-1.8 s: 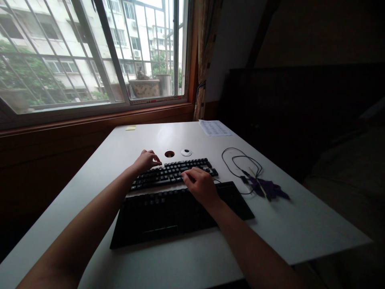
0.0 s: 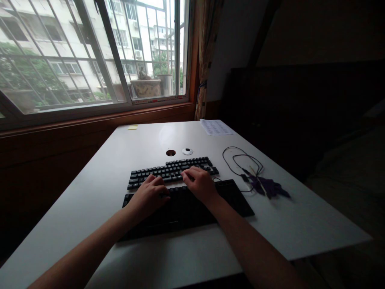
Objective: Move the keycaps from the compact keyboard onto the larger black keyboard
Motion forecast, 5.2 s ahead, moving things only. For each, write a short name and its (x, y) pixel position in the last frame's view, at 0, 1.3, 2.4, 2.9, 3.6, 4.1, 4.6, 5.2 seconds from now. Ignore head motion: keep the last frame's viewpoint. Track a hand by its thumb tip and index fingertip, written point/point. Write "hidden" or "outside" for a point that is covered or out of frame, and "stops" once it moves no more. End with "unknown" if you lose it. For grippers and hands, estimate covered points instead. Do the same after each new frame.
right hand: (184, 174)/(182, 177) (173, 198)/(171, 196) (173, 198)/(174, 195) (173, 199)/(173, 196) (173, 191)/(173, 190) stops

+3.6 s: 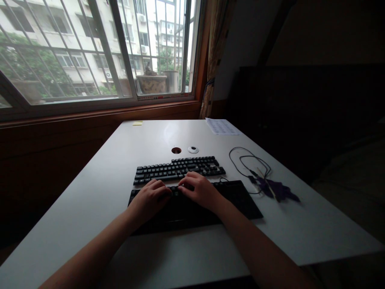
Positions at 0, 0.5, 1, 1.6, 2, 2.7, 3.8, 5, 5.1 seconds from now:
left hand: (168, 196)/(171, 195) (170, 198)/(178, 198) (170, 198)/(177, 198) (170, 198)/(177, 198) (169, 200)/(176, 201) (159, 187)/(163, 188) (153, 182)/(157, 182) (165, 197)/(167, 187) (165, 197)/(167, 187)

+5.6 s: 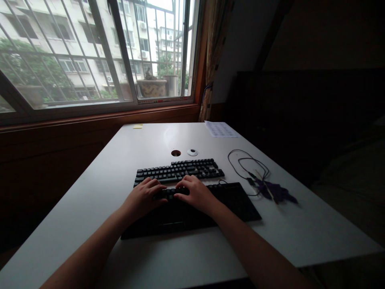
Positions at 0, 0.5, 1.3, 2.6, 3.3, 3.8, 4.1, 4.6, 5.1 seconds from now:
small black keycap: (173, 163) (173, 163) (173, 163) (173, 163) (173, 163) (169, 163) (171, 161) (182, 191) (182, 191)
left hand: (164, 200)/(166, 189) (165, 200)/(167, 189) (165, 199)/(166, 189) (167, 161)/(168, 161) (170, 162)/(170, 163) (167, 162)/(166, 163) (168, 162)/(167, 162) (178, 197)/(180, 193) (177, 198)/(179, 195)
right hand: (176, 196)/(177, 190) (176, 196)/(177, 190) (177, 195)/(177, 190) (178, 190)/(177, 189) (187, 177)/(184, 180) (187, 176)/(185, 178) (191, 173)/(187, 173) (195, 171)/(190, 169) (194, 171)/(189, 171)

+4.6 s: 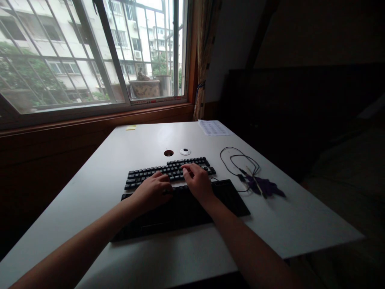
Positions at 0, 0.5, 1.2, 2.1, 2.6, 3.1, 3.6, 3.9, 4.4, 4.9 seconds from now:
right hand: (186, 170)/(181, 168) (185, 171)/(180, 170) (184, 172)/(179, 170) (183, 173)/(178, 173) (174, 188)/(172, 189) (173, 192)/(172, 193) (173, 191)/(172, 192) (172, 191)/(172, 192) (172, 191)/(172, 191) (174, 188)/(172, 186)

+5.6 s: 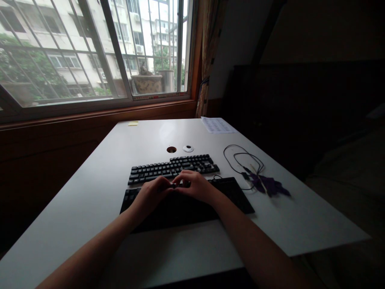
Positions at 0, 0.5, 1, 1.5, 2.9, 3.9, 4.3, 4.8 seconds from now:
left hand: (170, 189)/(169, 187) (165, 187)/(164, 189) (164, 191)/(166, 193) (165, 192)/(168, 194) (168, 196)/(175, 195) (170, 199)/(169, 203) (151, 178)/(151, 181) (108, 161)/(109, 163)
right hand: (176, 191)/(173, 185) (179, 193)/(177, 190) (181, 195)/(180, 191) (180, 195)/(178, 192) (177, 190)/(176, 186) stops

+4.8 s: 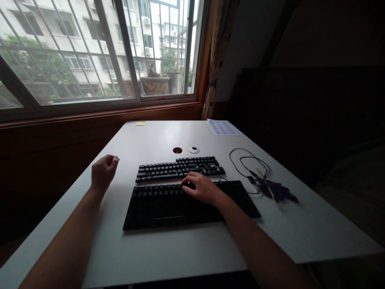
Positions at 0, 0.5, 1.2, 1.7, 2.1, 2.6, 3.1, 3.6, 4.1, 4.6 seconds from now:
left hand: (117, 159)/(118, 161) (119, 166)/(119, 165) (120, 166)/(121, 166) stops
right hand: (184, 188)/(182, 186) (183, 189)/(183, 186) (183, 190)/(183, 186) (184, 190)/(183, 187) (184, 191)/(183, 187) (187, 183)/(185, 184) (192, 162)/(191, 164) (178, 160)/(178, 159) stops

